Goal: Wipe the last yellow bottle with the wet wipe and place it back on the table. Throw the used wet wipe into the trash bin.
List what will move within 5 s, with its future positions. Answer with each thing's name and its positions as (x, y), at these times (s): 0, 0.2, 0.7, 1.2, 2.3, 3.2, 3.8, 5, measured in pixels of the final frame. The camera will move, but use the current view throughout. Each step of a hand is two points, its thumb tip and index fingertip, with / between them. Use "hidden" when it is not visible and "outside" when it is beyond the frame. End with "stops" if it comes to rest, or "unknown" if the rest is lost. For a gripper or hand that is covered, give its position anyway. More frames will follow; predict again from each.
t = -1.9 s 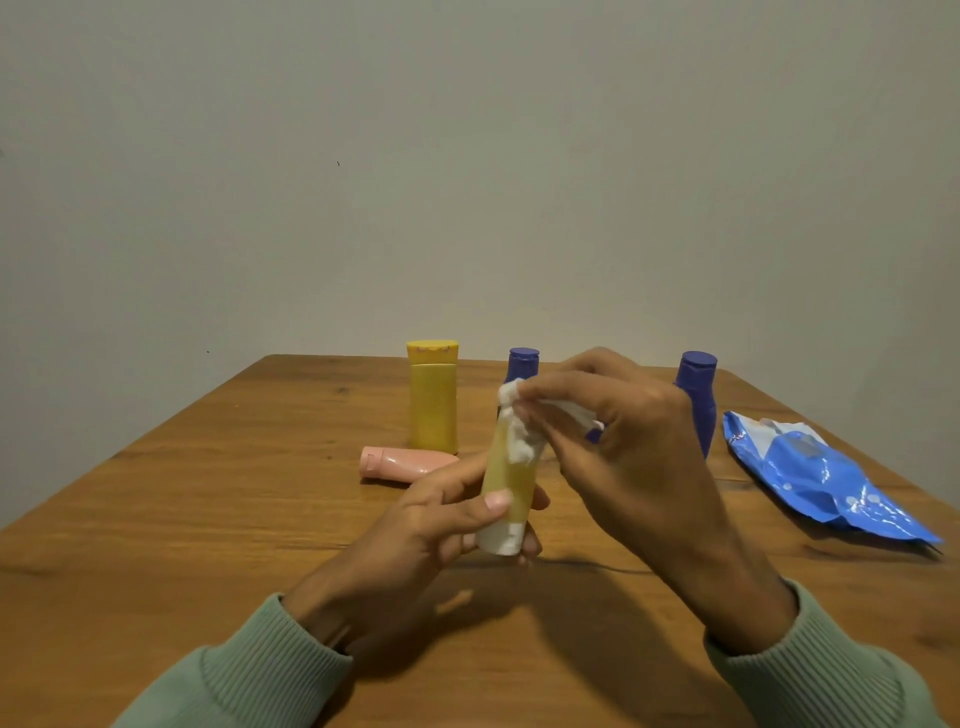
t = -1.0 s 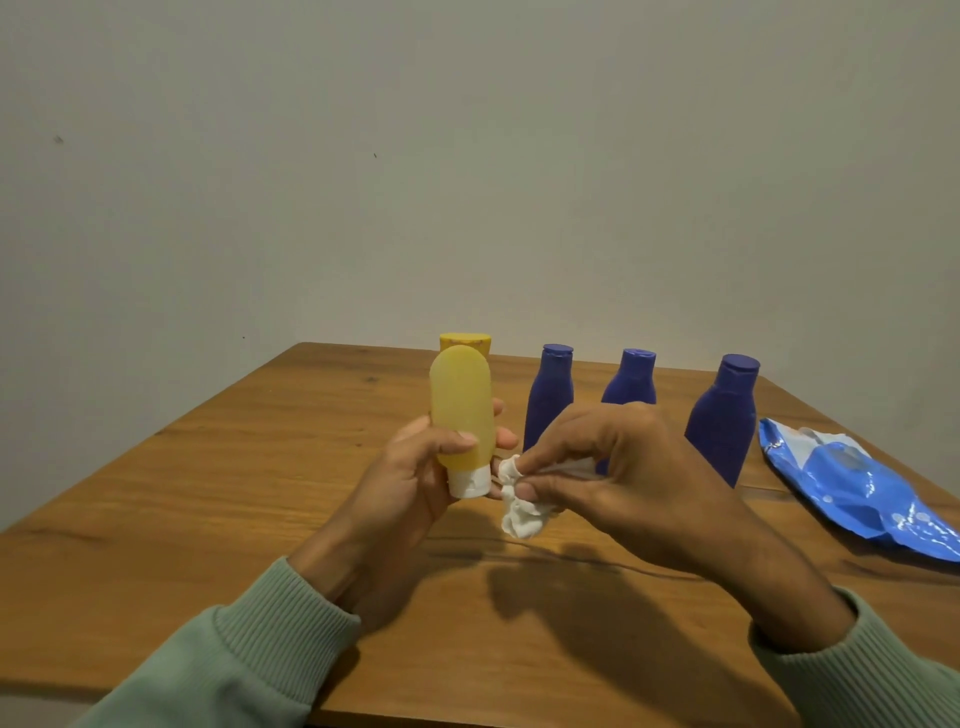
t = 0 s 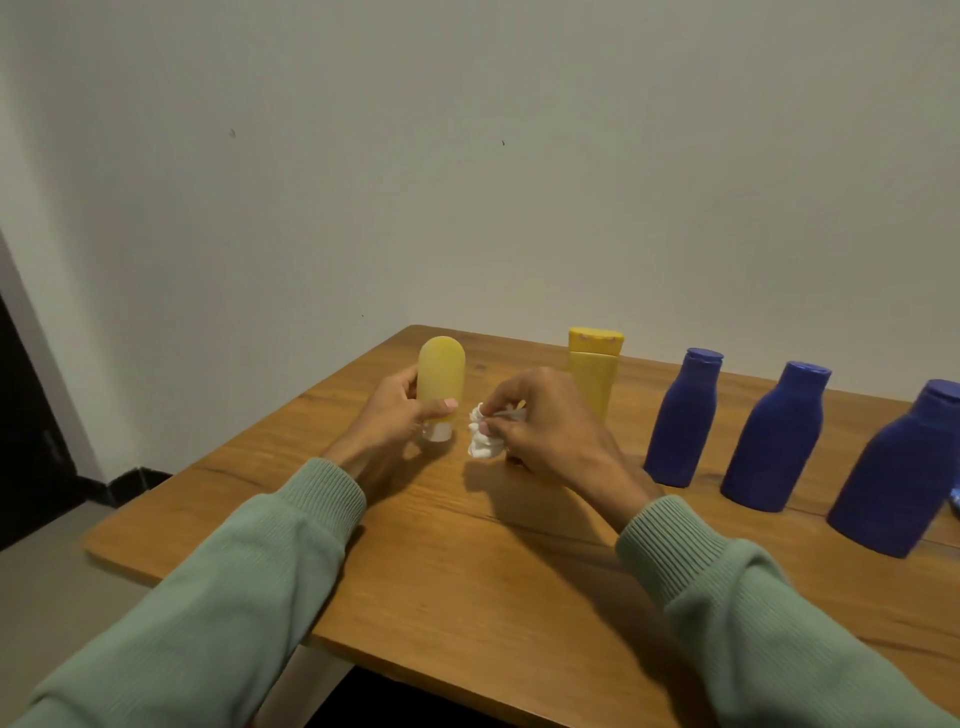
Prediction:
crumpled white wet wipe: (486, 432) (468, 442) (450, 455) (290, 484) (301, 487) hidden hidden hidden
large blue bottle: (903, 471) (903, 471) (903, 471) (903, 471) (903, 471) (935, 470) (895, 343) (833, 376)
left hand: (460, 403)/(455, 377) (455, 407)/(449, 381) (450, 421)/(442, 385) (307, 348)/(294, 321) (659, 310)/(673, 289) (923, 433)/(937, 385) (915, 313)/(898, 303) (853, 348)/(849, 338)
right hand: (481, 418)/(478, 405) (466, 429)/(460, 418) (456, 436)/(444, 425) (294, 478)/(287, 453) (648, 362)/(640, 352) (937, 456)/(937, 421) (913, 326)/(906, 314) (855, 353)/(862, 347)

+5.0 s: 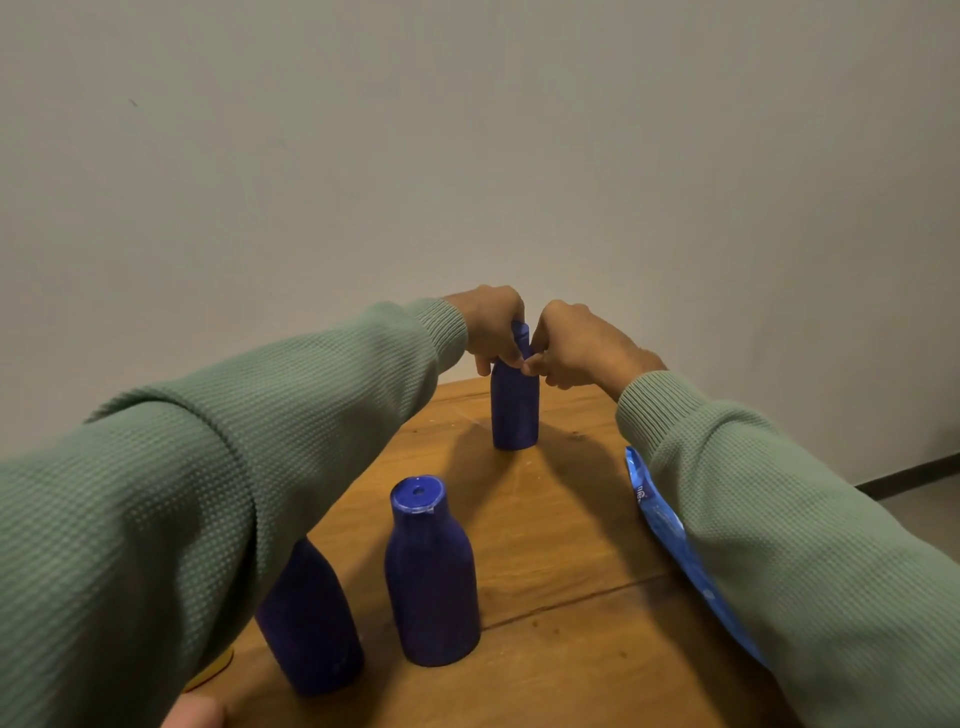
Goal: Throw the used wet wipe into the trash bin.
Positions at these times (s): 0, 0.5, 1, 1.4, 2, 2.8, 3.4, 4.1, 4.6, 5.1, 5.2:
medium blue bottle: (432, 573) (432, 573) (432, 573) (432, 573) (432, 573) (422, 499) (404, 404) (407, 412) (401, 418) stops
left hand: (520, 357)/(517, 341) (514, 352)/(520, 331) (515, 349)/(521, 329) (514, 345)/(519, 305) (379, 393)/(421, 376) (411, 443)/(411, 430) (395, 351)/(396, 348) (399, 360)/(399, 353) (383, 361)/(378, 343) (240, 394)/(298, 373) (227, 444)/(292, 404)
right hand: (523, 361)/(528, 351) (535, 358)/(534, 344) (537, 350)/(536, 339) (548, 342)/(547, 335) (512, 431)/(500, 411) (399, 457)/(410, 435) (403, 355)/(402, 346) (408, 366)/(405, 349) (405, 355)/(409, 322) (376, 416)/(358, 393) (336, 486)/(325, 442)

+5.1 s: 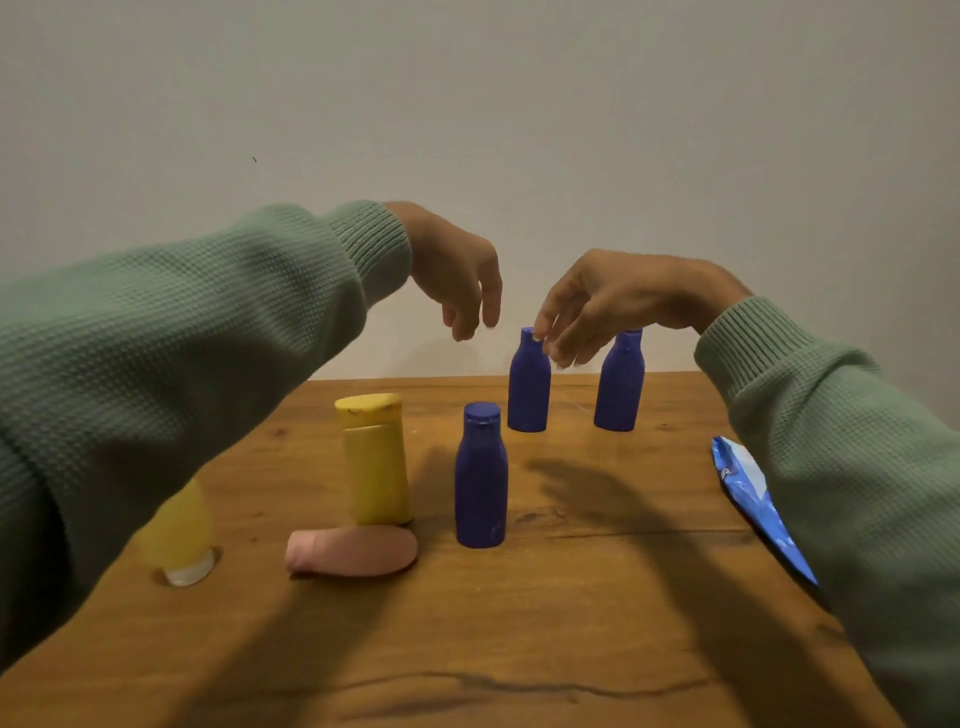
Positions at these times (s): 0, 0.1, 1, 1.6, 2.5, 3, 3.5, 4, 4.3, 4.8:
small blue bottle: (482, 476) (482, 476) (450, 382) (458, 380) (450, 381) stops
yellow bottle with yellow flip lid: (375, 459) (375, 459) (375, 459) (375, 459) (375, 459) (375, 459) (378, 458) (376, 393) (375, 382) (370, 386)
left hand: (470, 327)/(496, 323) (466, 354)/(494, 341) (452, 335)/(454, 333) (453, 336)/(459, 333) (438, 340)/(448, 313) (337, 346)/(368, 335) (358, 424)/(364, 411) (359, 353)/(362, 345) (362, 342)/(366, 334) (355, 349)/(360, 341)
right hand: (555, 353)/(539, 339) (538, 384)/(521, 364) (449, 342)/(455, 335) (452, 338)/(460, 328) (445, 337)/(463, 308) (410, 326)/(401, 327) (382, 416)/(373, 399) (372, 350)/(369, 333) (377, 340)/(374, 324) (371, 348)/(370, 331)

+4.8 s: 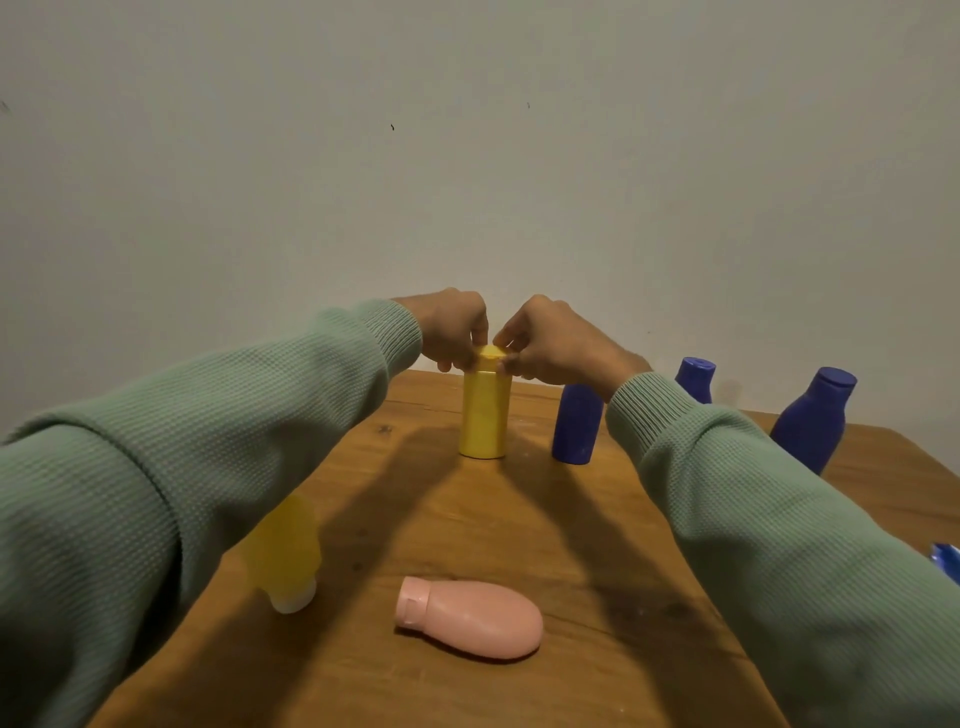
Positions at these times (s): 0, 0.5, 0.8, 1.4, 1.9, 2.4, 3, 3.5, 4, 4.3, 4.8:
pink squeeze bottle: (470, 618) (470, 618) (470, 618) (470, 618) (465, 613) (387, 414) (365, 402) (379, 406) (376, 406) (375, 407) (350, 432)
left hand: (476, 358)/(480, 347) (465, 358)/(462, 333) (450, 377)/(437, 367) (471, 606)/(497, 553) (468, 633)/(485, 570) (396, 420)/(397, 384) (372, 393)/(364, 374) (383, 397)/(377, 383) (376, 400)/(373, 384) (372, 398)/(367, 380) (281, 399)/(290, 389)
right hand: (496, 361)/(495, 338) (503, 364)/(508, 326) (532, 373)/(537, 362) (511, 616)/(504, 560) (511, 638)/(503, 588) (447, 419)/(425, 380) (387, 381)/(370, 358) (395, 387)/(383, 361) (391, 386)/(379, 362) (387, 385)/(378, 350) (349, 402)/(340, 364)

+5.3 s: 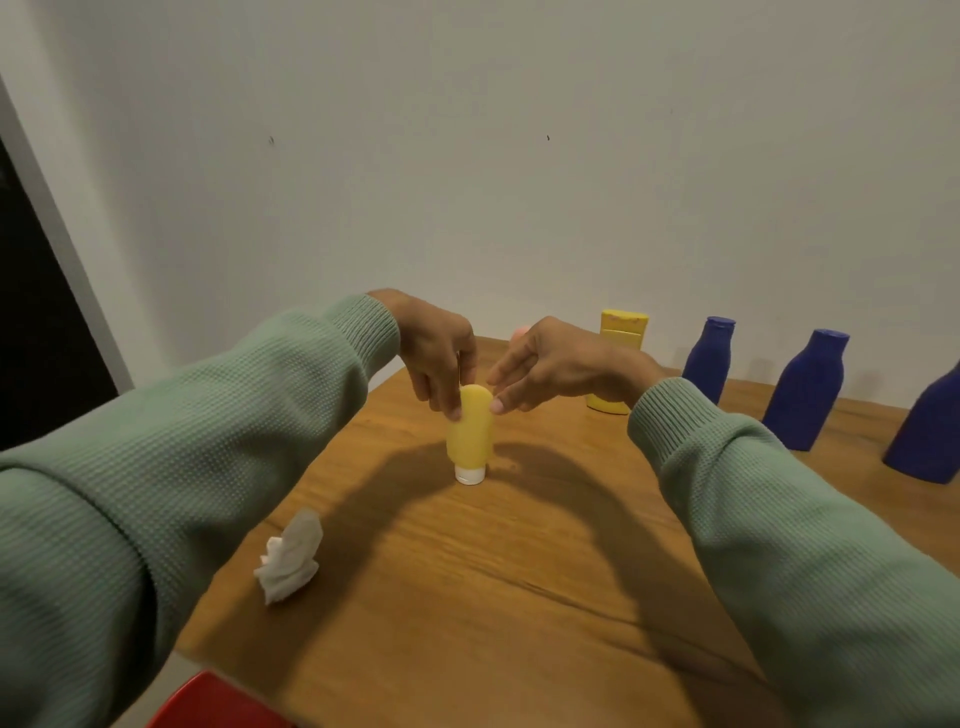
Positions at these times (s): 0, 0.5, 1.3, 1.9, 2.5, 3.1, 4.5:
yellow squeeze bottle with white cap: (471, 432) (460, 368) (452, 355) (447, 357) (447, 357) (447, 357) hidden
crumpled white wet wipe: (288, 557) (288, 557) (288, 557) (288, 557) (288, 557) (297, 550) (170, 521)
left hand: (455, 416)/(467, 389) (451, 348)/(453, 336) (443, 339)/(447, 325) (423, 339)/(427, 315) (343, 488)/(332, 479) (280, 546)/(286, 533) (157, 541)/(151, 535)
right hand: (490, 407)/(489, 388) (474, 347)/(476, 337) (461, 336)/(461, 329) (461, 332)/(469, 314) (364, 480)/(359, 459) (312, 563)/(305, 541) (170, 509)/(169, 505)

